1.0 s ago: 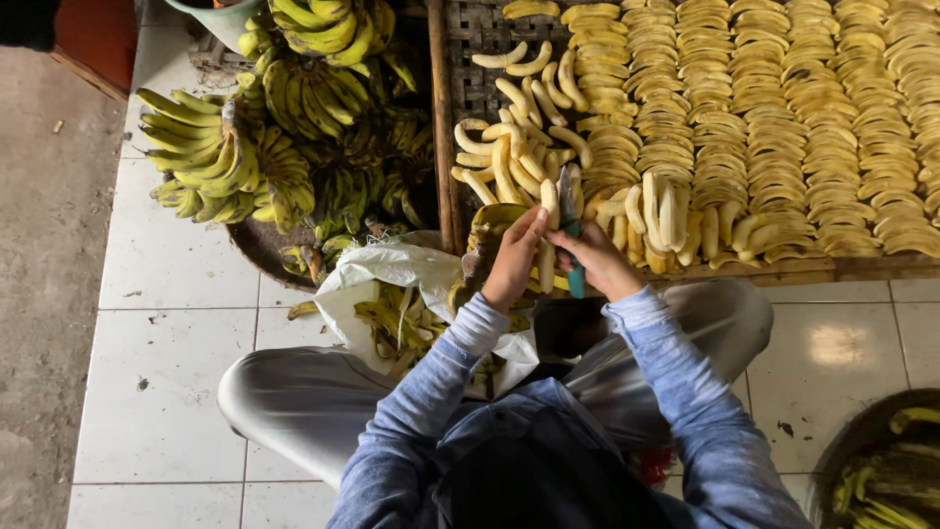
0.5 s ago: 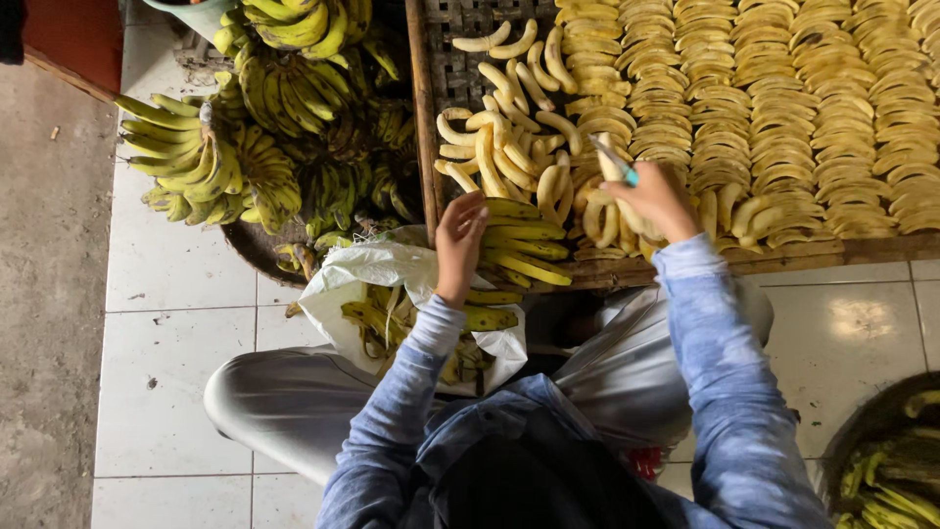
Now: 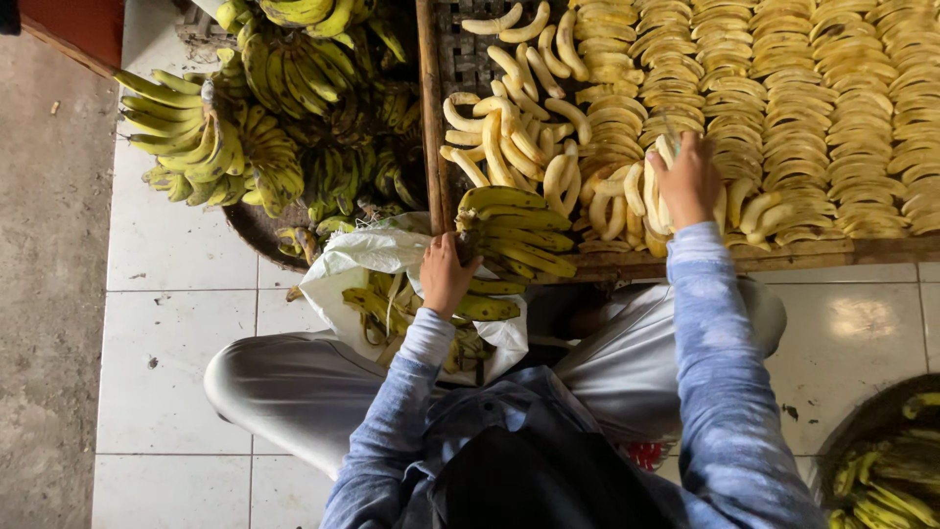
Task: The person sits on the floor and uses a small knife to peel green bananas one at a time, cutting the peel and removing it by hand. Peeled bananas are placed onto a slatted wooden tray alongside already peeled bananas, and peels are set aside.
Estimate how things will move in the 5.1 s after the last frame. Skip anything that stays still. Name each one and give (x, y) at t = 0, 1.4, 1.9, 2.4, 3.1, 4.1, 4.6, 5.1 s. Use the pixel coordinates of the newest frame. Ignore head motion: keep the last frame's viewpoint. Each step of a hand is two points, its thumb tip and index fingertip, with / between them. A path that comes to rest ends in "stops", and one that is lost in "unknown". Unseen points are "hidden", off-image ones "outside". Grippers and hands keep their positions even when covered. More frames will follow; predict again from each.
small knife with teal handle: (673, 140) (573, 221) (584, 169) (561, 147) (621, 111) (464, 261) (481, 224) (440, 240)
single yellow-green banana: (526, 219) (524, 224) (519, 194) (511, 179) (571, 133) (416, 253) (314, 291) (350, 257)
strip of banana peel: hidden hidden hidden hidden hidden hidden (379, 235) (382, 348)
left hand: (479, 259)/(451, 234) (480, 233)/(452, 217) (478, 233)/(459, 216) (481, 235)/(458, 224) (498, 248)/(450, 204) (424, 260)/(432, 218) (298, 311)/(264, 293) (355, 249)/(340, 222)
right hand: (650, 152)/(685, 139) (554, 236)/(577, 238) (558, 168)/(559, 168) (536, 132)/(537, 136) (596, 101)/(611, 87) (441, 250)/(446, 241) (468, 215)/(464, 224) (410, 261)/(414, 238)

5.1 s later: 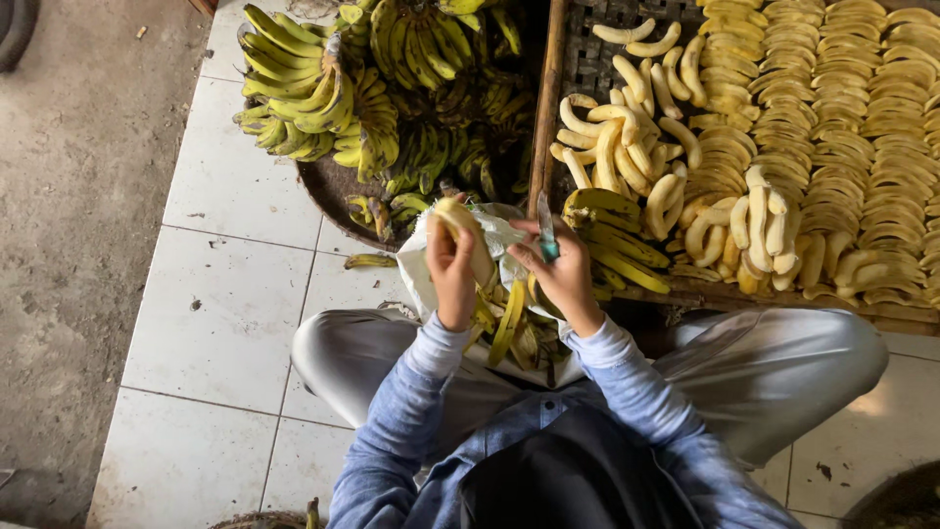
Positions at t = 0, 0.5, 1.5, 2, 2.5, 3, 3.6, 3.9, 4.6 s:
small knife with teal handle: (546, 235) (536, 233) (545, 262) (503, 275) (583, 281) (784, 235) (595, 283) (591, 272) (580, 254)
single yellow-green banana: (461, 235) (490, 234) (478, 243) (381, 241) (560, 241) (786, 200) (813, 220) stops
left hand: (463, 228)/(447, 198) (465, 221)/(489, 213) (453, 241)/(471, 229) (368, 233)/(373, 223) (565, 246)/(547, 221) (562, 243)/(537, 229) (546, 228)/(528, 229) (549, 230)/(533, 228) (556, 233)/(537, 231)
right hand: (512, 250)/(518, 229) (517, 222)/(512, 232) (530, 247)/(523, 257) (485, 284)/(482, 271) (559, 290)/(558, 284) (774, 193)/(809, 196) (588, 273)/(585, 263) (589, 261)/(585, 276) (579, 257)/(593, 283)

